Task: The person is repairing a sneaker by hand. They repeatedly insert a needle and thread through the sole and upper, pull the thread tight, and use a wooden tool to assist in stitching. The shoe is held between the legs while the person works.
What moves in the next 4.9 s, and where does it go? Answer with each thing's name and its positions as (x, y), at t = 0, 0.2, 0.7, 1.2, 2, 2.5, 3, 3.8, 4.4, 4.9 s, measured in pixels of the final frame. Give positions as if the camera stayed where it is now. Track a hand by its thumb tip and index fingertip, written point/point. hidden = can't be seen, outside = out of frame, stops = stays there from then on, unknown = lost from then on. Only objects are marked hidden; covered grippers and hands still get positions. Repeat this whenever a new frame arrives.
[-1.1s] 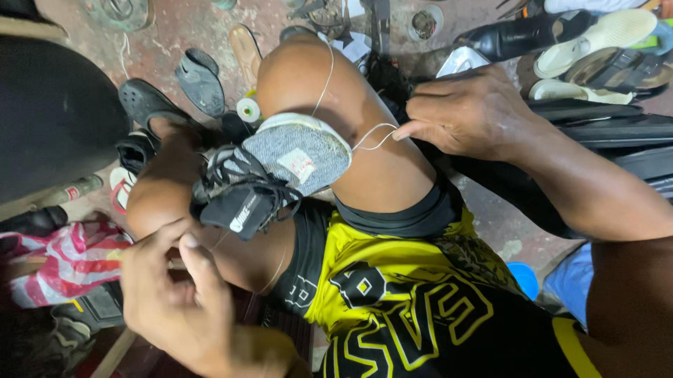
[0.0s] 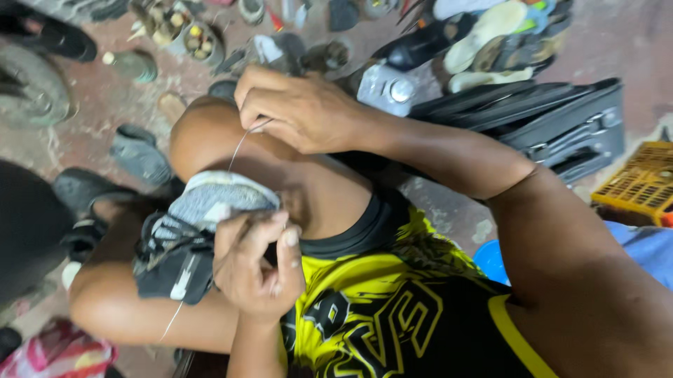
grey knit sneaker with black laces: (202, 233) (202, 233) (202, 233) (202, 233) (202, 233) (202, 233) (202, 233) (202, 233) (198, 214) (205, 213)
white stitching thread: (239, 149) (238, 138) (235, 159) (311, 149) (304, 214) (298, 156) (284, 206) (277, 188) (123, 325) (119, 331)
wooden-handled stitching awl: (291, 203) (291, 203) (291, 203) (291, 203) (291, 203) (291, 203) (291, 203) (281, 190) (259, 180) (262, 182)
left hand: (289, 222)/(277, 211) (295, 228)/(286, 219) (251, 242)/(244, 229) (247, 242)/(240, 233) (298, 214)/(278, 172) (307, 214)/(256, 175) (310, 210)/(249, 168) (145, 330)/(97, 331) outside (181, 287)/(170, 284)
right hand: (262, 132)/(262, 122) (298, 101)/(295, 89) (238, 150)/(223, 133) (361, 96)/(357, 73) (312, 214)/(302, 202) (336, 94)/(336, 92) (341, 169)/(318, 136) (296, 202)/(271, 142) (267, 188)/(269, 145) (265, 190)/(260, 144)

